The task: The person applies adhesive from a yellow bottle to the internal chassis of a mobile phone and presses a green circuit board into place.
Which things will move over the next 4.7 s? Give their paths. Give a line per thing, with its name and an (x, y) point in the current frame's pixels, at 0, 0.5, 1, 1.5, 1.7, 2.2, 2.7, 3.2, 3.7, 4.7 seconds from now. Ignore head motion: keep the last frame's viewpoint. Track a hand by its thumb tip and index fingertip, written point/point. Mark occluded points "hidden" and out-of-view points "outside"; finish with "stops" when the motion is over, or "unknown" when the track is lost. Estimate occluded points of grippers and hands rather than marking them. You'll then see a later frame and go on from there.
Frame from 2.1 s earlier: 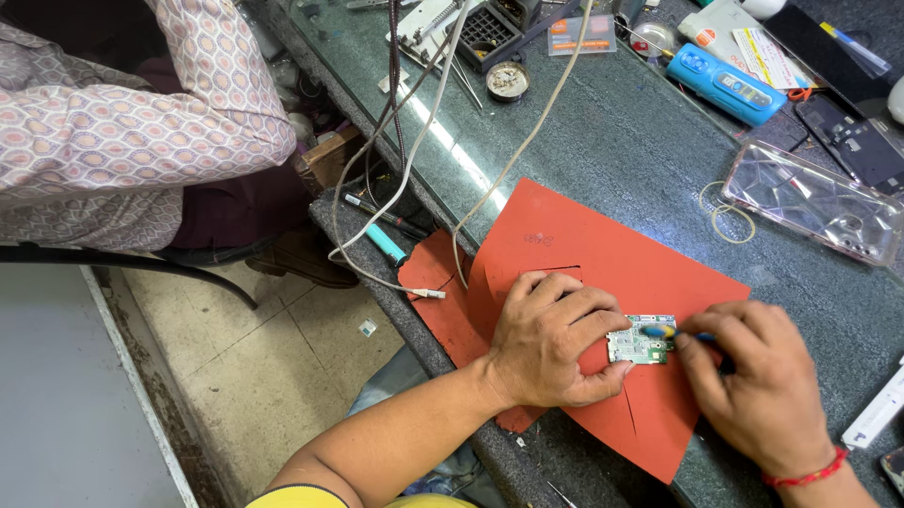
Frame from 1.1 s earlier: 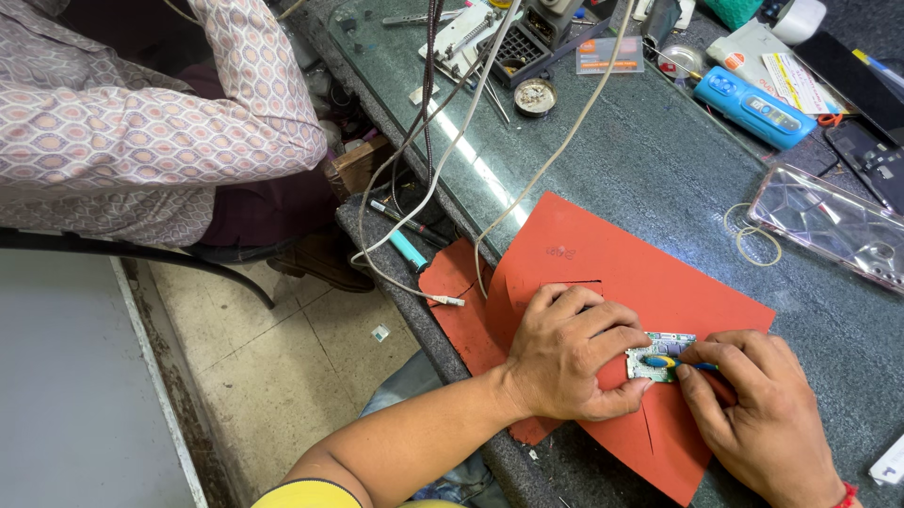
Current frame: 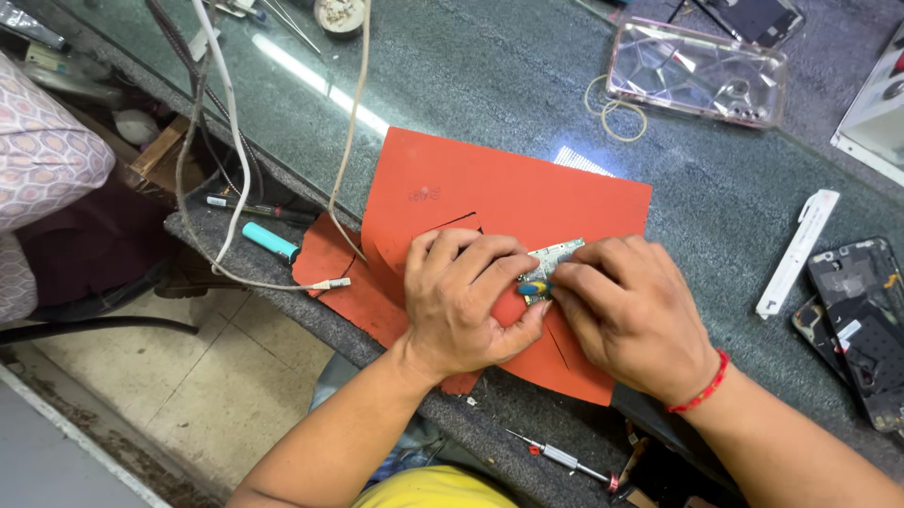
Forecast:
blue and yellow toothbrush: (548, 289) (576, 283) (583, 281) (585, 278) stops
small green circuit board: (548, 271) (579, 265) (584, 262) stops
left hand: (545, 300)/(530, 262) (560, 309)/(543, 268) (559, 314)/(539, 275) stops
right hand: (560, 299)/(562, 281) (586, 294)/(585, 274) (595, 290)/(592, 269) (596, 288)/(593, 268) (596, 288)/(593, 268) (598, 286)/(595, 266) (598, 285)/(595, 265) (598, 284)/(595, 266) (602, 283)/(599, 265) (602, 282)/(603, 263)

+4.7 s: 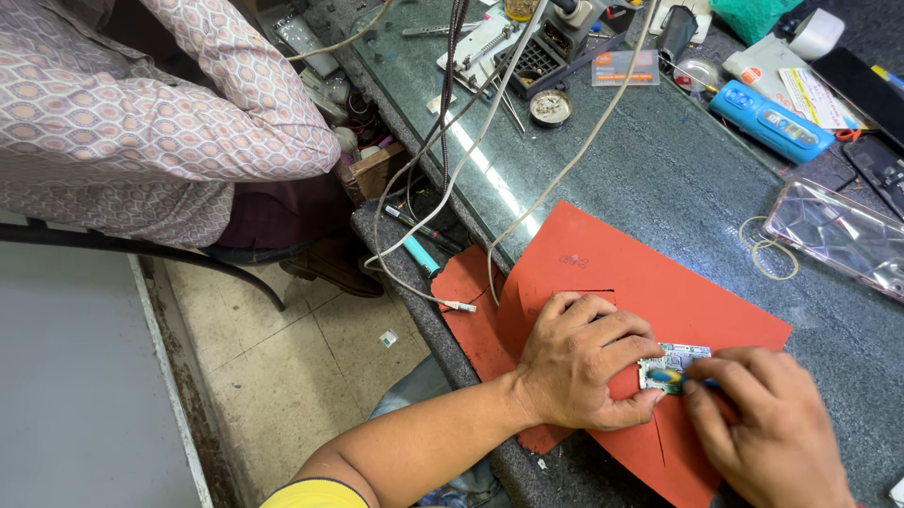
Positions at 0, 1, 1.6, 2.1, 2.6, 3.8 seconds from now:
blue and yellow toothbrush: (685, 378) (692, 365) (715, 377) (701, 374) stops
left hand: (659, 396)/(653, 352) (649, 426)/(631, 421) (696, 377)/(650, 348) (668, 394)/(656, 351) (673, 398)/(652, 359) (671, 400)/(653, 361)

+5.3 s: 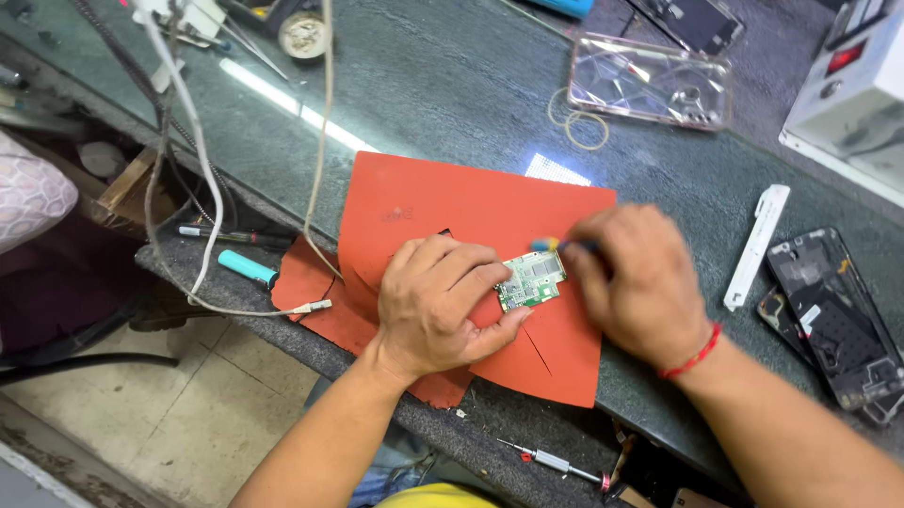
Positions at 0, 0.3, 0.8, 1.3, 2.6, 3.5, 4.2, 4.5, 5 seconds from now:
blue and yellow toothbrush: (564, 246) (568, 267) (584, 266) (591, 262) (580, 273) stops
small green circuit board: (530, 279) (538, 286) (545, 294) stops
left hand: (528, 311)/(505, 275) (536, 313)/(515, 271) (541, 315)/(518, 274) (544, 329)/(524, 286) stops
right hand: (569, 267)/(568, 253) (574, 266)/(575, 254) (589, 273)/(591, 257) (599, 271)/(600, 255) (589, 286)/(589, 264) stops

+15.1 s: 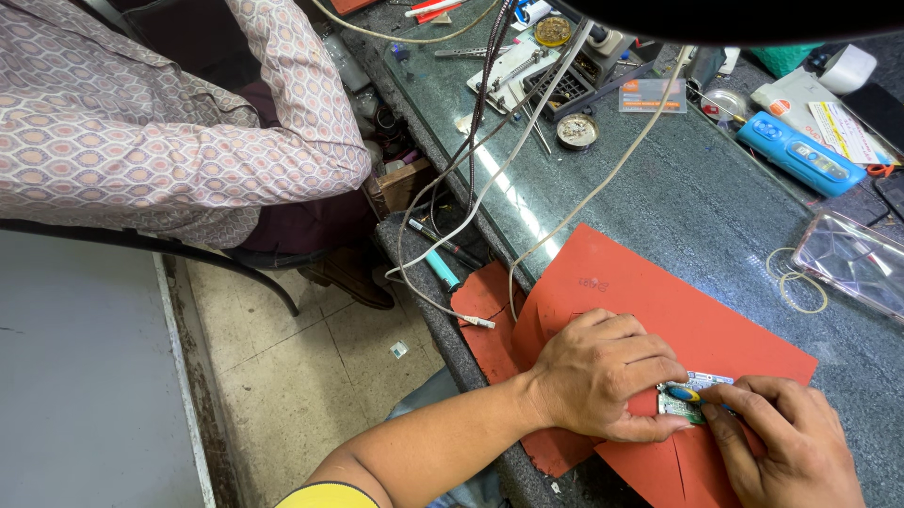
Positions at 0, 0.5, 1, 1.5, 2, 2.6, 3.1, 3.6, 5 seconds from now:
blue and yellow toothbrush: (703, 399) (700, 400) (700, 399) (712, 394) (696, 383) (696, 394) (706, 382) (699, 400) (689, 395)
small green circuit board: (692, 398) (691, 399) (691, 399) (690, 398) (677, 385) (672, 384) stops
left hand: (687, 427)/(668, 379) (686, 429)/(673, 379) (684, 426)/(673, 378) (683, 426)/(668, 378) (663, 415)/(661, 368) (662, 410)/(655, 369) stops
right hand: (712, 415)/(717, 391) (709, 415)/(716, 392) (709, 416)/(713, 393) (721, 411)/(727, 391) (703, 403)/(707, 385) (697, 401)/(702, 385) (699, 390)/(702, 375) (705, 407)/(704, 390) (701, 403)/(701, 386)

